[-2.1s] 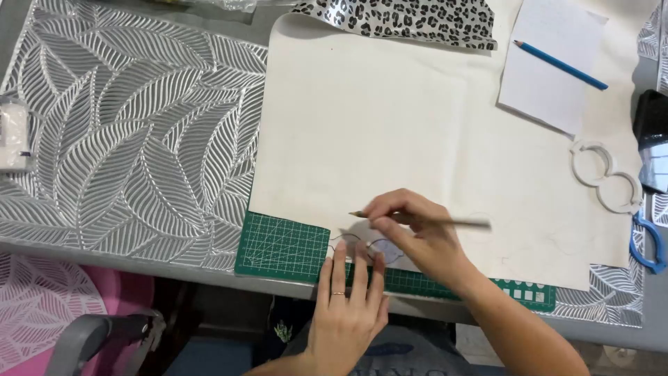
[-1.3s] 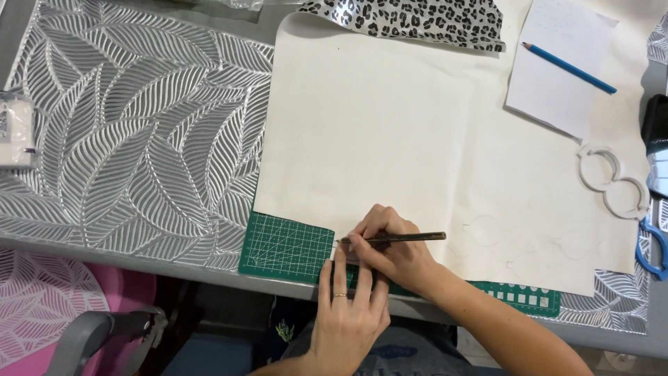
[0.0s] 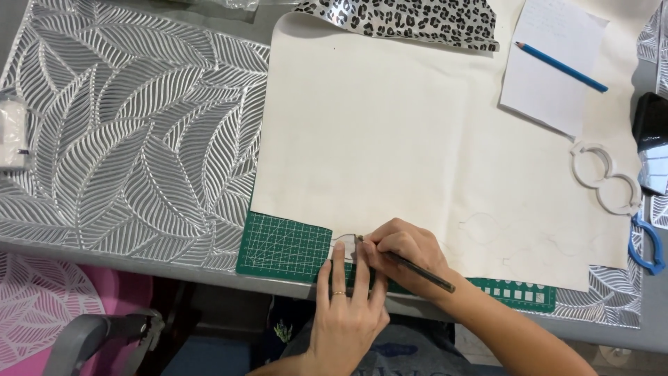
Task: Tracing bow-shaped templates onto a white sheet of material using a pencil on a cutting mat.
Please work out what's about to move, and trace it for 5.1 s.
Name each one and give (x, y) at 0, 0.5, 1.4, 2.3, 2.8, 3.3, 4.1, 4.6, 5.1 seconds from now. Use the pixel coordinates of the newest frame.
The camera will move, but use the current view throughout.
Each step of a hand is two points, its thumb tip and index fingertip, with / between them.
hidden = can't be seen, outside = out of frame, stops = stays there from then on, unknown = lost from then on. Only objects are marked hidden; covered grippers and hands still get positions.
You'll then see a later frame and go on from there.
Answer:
dark gold pencil: (406, 263) (417, 276) (431, 246) (447, 274) (457, 276) (461, 276) (430, 278) (456, 277) (391, 265)
left hand: (375, 292)/(381, 258) (376, 292)/(382, 255) (366, 297)/(381, 255) (387, 295)/(395, 249) (386, 296)/(400, 251) (387, 296)/(400, 251) (354, 275)/(378, 252) (354, 238)/(387, 243) (351, 238)/(377, 244)
right hand: (367, 249)/(383, 250) (380, 259)/(397, 262) (392, 249)/(405, 242) (407, 256)/(424, 258) (414, 254)/(420, 274) (422, 257)/(433, 260) (414, 260)/(398, 253) (430, 260)/(418, 247) (353, 251)/(368, 254)

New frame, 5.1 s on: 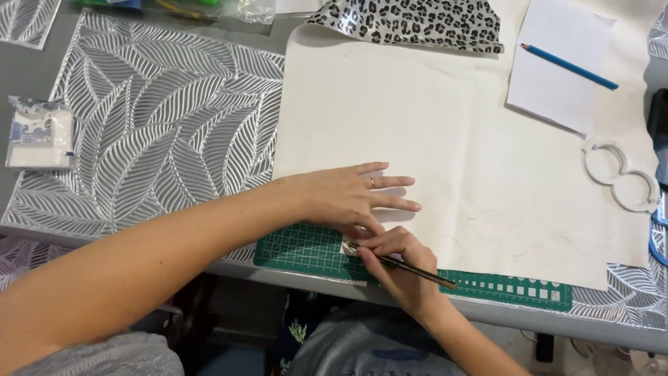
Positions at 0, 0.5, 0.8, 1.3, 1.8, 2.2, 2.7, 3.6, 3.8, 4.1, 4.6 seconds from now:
dark gold pencil: (400, 264) (396, 265) (397, 267) (409, 242) (421, 237) (428, 247) (442, 233) (465, 227) (466, 226) (467, 223) (542, 272)
left hand: (361, 240)/(387, 246) (360, 242)/(384, 244) (362, 244)/(385, 244) (363, 246)/(382, 238) (360, 245)/(389, 242) (359, 246)/(393, 248) (364, 247)/(391, 251) (373, 241)/(384, 247) (373, 240)/(383, 247) (366, 241)/(385, 247) (358, 252)/(359, 227)
right hand: (363, 251)/(377, 253) (359, 249)/(372, 251) (361, 249)/(374, 252) (371, 244)/(388, 246) (382, 242)/(396, 244) (391, 246)/(407, 248) (403, 247)/(420, 244) (425, 237)/(440, 236) (428, 237)/(441, 235) (430, 232)/(444, 230) (512, 237)/(499, 220)

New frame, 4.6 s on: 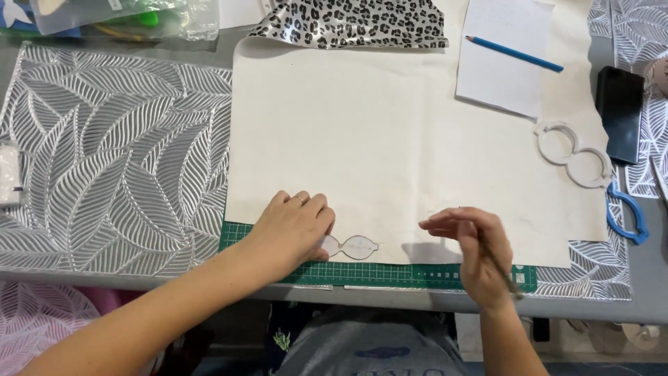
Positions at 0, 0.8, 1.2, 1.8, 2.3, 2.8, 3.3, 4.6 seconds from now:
dark gold pencil: (493, 258) (487, 282) (473, 250) (464, 251) (463, 253) (463, 254) (453, 238) (456, 240)
bow-shaped paper template: (341, 247) (408, 243) (391, 217) stops
left hand: (323, 256)/(322, 230) (408, 244)/(406, 236) (393, 210)/(387, 207) (388, 214)/(380, 207) (384, 212)/(375, 206) (399, 244)/(404, 222) (378, 227)/(379, 203) (375, 225)/(377, 206)
right hand: (462, 226)/(450, 211) (450, 255)/(453, 239) (452, 233)/(442, 213) (441, 235)/(429, 218) (449, 233)/(428, 218) (447, 236)/(428, 218) (419, 221)/(424, 215) (425, 224)/(428, 215)

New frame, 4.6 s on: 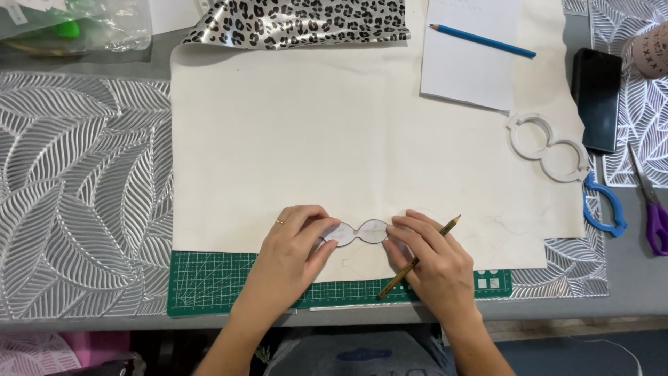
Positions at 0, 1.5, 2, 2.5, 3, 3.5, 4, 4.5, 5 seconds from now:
dark gold pencil: (420, 257) (421, 251) (418, 252) (418, 252) (417, 252) (415, 253) (415, 256) (358, 212) (358, 218)
left hand: (335, 244)/(336, 223) (337, 249)/(337, 225) (330, 242)/(334, 229) (334, 248)/(334, 229) (337, 251)/(336, 229) (338, 251)/(336, 229) (376, 274)/(375, 239) (381, 289)/(374, 247) (381, 295)/(376, 260)
right hand: (387, 240)/(390, 231) (381, 244)/(390, 223) (382, 241)/(389, 222) (381, 242)/(388, 223) (380, 239)/(388, 220) (380, 236)/(384, 223) (385, 240)/(383, 226) (332, 235)/(334, 223) (330, 233)/(337, 229)

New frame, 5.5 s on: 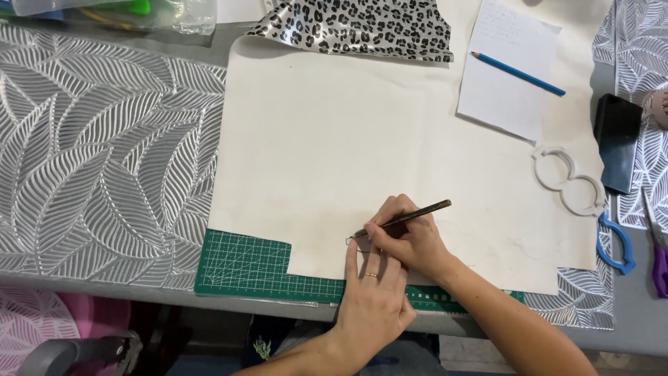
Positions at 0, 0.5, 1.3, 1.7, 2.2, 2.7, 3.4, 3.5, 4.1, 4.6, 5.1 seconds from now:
dark gold pencil: (400, 219) (410, 221) (433, 234) (437, 224) (458, 230) (473, 239) (474, 248) (474, 248) (451, 235) (434, 224) (387, 215)
left hand: (404, 295)/(401, 262) (402, 297)/(402, 260) (404, 295)/(402, 247) (402, 295)/(402, 253) (415, 289)/(408, 237) (415, 284)/(413, 234) (413, 284)/(415, 234) (413, 283)/(415, 234) (408, 285)/(409, 235) (403, 291)/(401, 250) (401, 297)/(397, 261)
right hand: (368, 228)/(379, 226) (377, 226)/(387, 221) (398, 237)/(409, 232) (405, 229)/(413, 227) (420, 228)/(431, 226) (435, 231)/(447, 231) (436, 236)/(450, 238) (436, 235)/(451, 238) (422, 230)/(434, 231) (398, 232)/(410, 224) (358, 227)/(371, 223)

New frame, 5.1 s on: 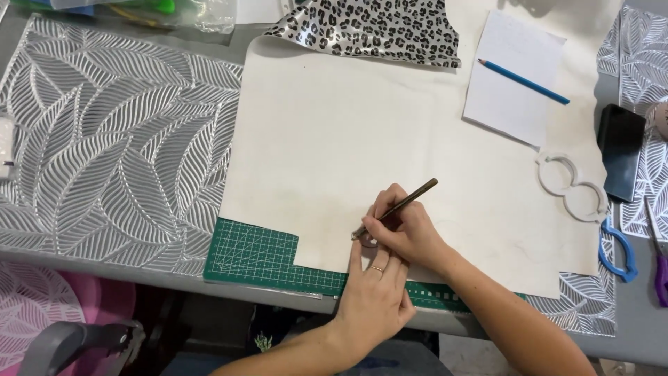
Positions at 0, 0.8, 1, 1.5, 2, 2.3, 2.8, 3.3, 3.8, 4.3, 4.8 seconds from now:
dark gold pencil: (395, 210) (458, 188) (465, 212) (415, 244) (415, 245) (419, 234) (430, 216) (434, 241) (448, 231) (456, 204) (464, 202)
left hand: (405, 292)/(402, 257) (384, 248)/(401, 241) (381, 233)/(399, 238) (365, 233)/(390, 235) (365, 233)/(389, 234) (366, 234)/(389, 232) (366, 235)/(393, 233) (367, 237)/(404, 233) (365, 237)/(406, 234) (362, 235)/(410, 237) (373, 227)/(407, 239)
right hand: (366, 221)/(379, 218) (433, 186)/(447, 182) (432, 211)/(451, 206) (379, 239)/(397, 236) (380, 239)/(397, 237) (386, 236)/(403, 231) (398, 229)/(410, 222) (408, 243)/(415, 236) (416, 238)/(427, 233) (426, 220)/(440, 213) (431, 215)/(448, 210)

